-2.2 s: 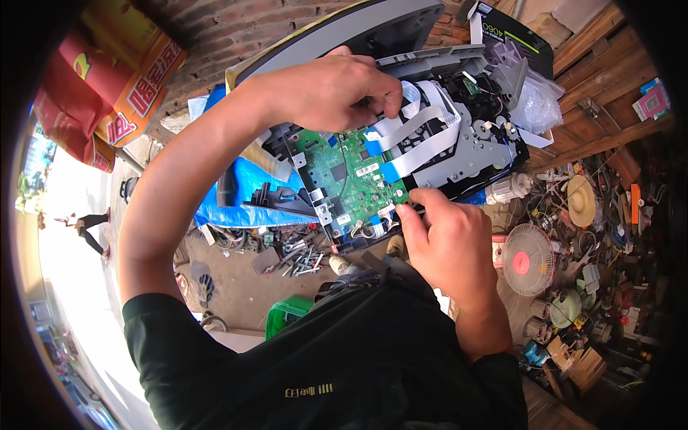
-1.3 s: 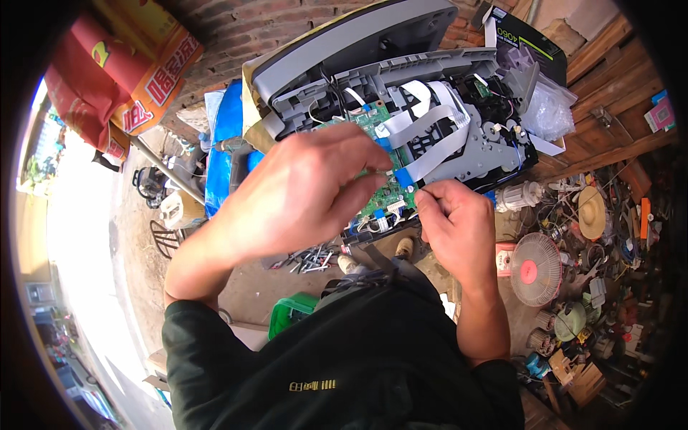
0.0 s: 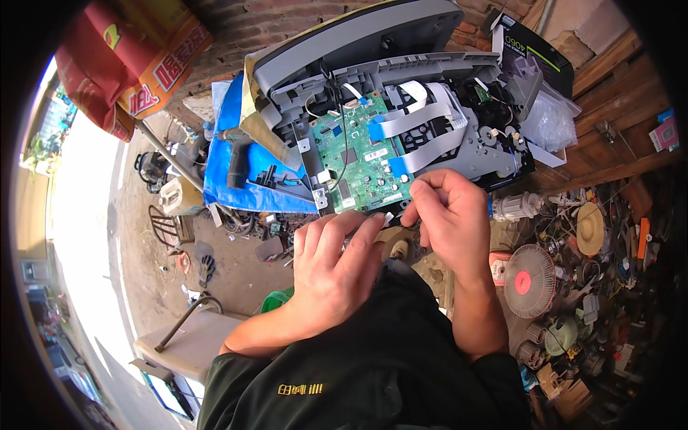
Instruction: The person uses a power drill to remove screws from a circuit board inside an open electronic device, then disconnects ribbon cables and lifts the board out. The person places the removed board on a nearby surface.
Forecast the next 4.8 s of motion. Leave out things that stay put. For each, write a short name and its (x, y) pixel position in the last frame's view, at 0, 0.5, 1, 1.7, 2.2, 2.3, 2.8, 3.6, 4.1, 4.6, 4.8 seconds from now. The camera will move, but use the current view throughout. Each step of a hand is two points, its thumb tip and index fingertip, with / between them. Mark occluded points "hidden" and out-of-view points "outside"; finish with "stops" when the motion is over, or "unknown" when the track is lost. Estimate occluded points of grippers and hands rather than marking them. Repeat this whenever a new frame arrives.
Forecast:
green circuit board: (360, 156) (373, 154) (380, 149) (401, 163) (405, 166) (405, 174) (419, 210) (372, 242) (367, 251) (364, 301) (394, 335)
white ribbon cable with blue tip: (411, 120) (411, 120) (411, 120) (411, 120) (411, 120) (411, 120) (428, 128) (406, 127) stops
left hand: (372, 248)/(379, 215) (369, 253)/(380, 221) (370, 253)/(384, 222) (372, 253)/(380, 224) (373, 251)/(380, 220) (364, 251)/(374, 220) (406, 169)/(401, 129) (281, 183)/(276, 157) (258, 278)/(288, 251) (375, 341)/(363, 290) (414, 379)/(409, 334)
right hand: (416, 183)/(413, 192) (434, 175)/(425, 175) (434, 177)/(433, 169) (472, 174)/(465, 166) (473, 181)/(466, 173) (473, 183)/(466, 175) (475, 192)/(462, 192) (450, 213)/(436, 217) (455, 244)/(440, 240) (448, 289)/(434, 281) (462, 312)/(448, 303)

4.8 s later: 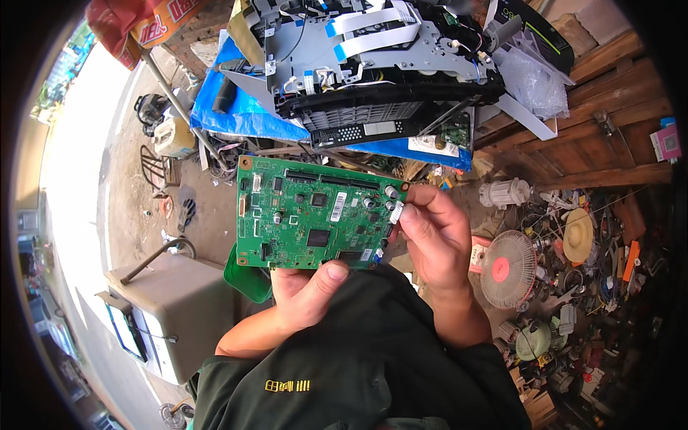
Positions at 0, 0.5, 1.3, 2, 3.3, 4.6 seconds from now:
green circuit board: (317, 215) (389, 305) (415, 308) (422, 306) (433, 294) (253, 193)
left hand: (334, 285)/(333, 214) (334, 253)/(414, 245) (409, 266)/(430, 233) (427, 260)/(450, 250) (439, 262)/(453, 229) (221, 183)/(242, 173)
right hand: (407, 210)/(390, 198) (431, 258)/(413, 260) (446, 258)/(445, 249) (457, 256)/(455, 249) (461, 246)/(467, 243) (382, 237)/(381, 238)

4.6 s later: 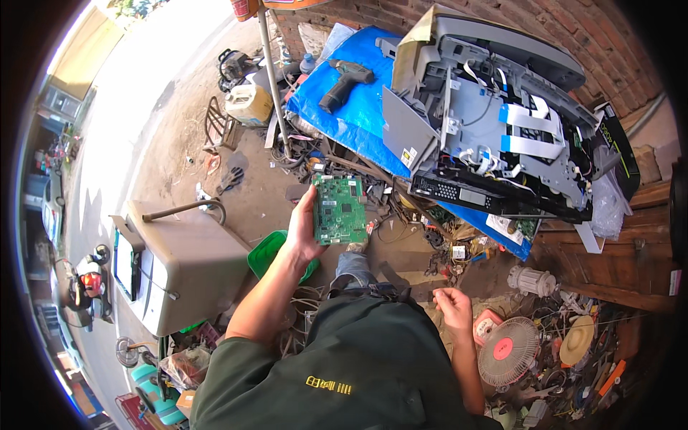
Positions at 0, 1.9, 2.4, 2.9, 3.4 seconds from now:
left hand: (311, 186)/(337, 185) (357, 252)/(350, 251) (451, 319)/(445, 314) (541, 357)/(542, 350) unknown
right hand: (436, 293)/(433, 292) (393, 387)/(385, 387) (423, 405)/(419, 404) outside (561, 414)/(560, 414)

